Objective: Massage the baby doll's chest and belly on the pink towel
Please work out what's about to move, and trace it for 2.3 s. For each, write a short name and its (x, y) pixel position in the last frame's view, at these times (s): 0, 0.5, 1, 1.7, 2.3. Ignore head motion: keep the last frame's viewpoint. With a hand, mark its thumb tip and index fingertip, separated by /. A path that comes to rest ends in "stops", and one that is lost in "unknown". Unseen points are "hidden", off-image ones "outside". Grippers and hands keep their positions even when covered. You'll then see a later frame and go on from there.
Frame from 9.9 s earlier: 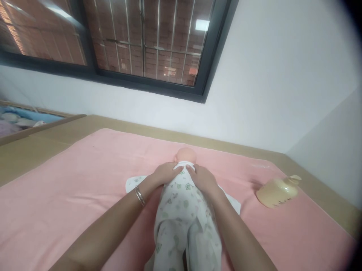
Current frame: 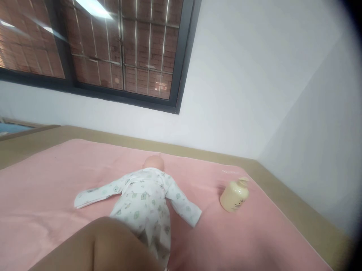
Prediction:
left hand: outside (228, 174)/(231, 177) (224, 165)/(230, 169) (227, 172)/(235, 175) (225, 169)/(238, 177)

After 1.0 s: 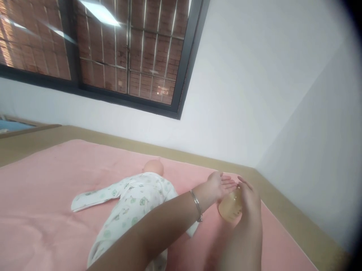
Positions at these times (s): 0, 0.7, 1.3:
left hand: (224, 173)/(230, 177) (227, 180)/(235, 183) (225, 177)/(237, 186)

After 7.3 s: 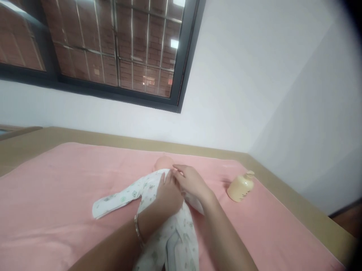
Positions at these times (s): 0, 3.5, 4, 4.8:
baby doll in white patterned onesie: (164, 205) (161, 196) (161, 196) (159, 202)
right hand: (178, 170)/(171, 168) (152, 206)/(151, 186) (146, 208)/(145, 189) (152, 203)/(158, 182)

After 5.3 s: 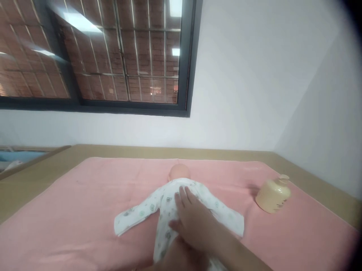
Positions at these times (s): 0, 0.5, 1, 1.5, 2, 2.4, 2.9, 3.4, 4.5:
right hand: (171, 216)/(175, 191) (169, 222)/(178, 193) (167, 229)/(160, 213) (168, 214)/(162, 205) (191, 185)/(193, 191) (186, 182)/(190, 191) (187, 185)/(188, 193) (184, 187)/(187, 198) (186, 190)/(187, 195)

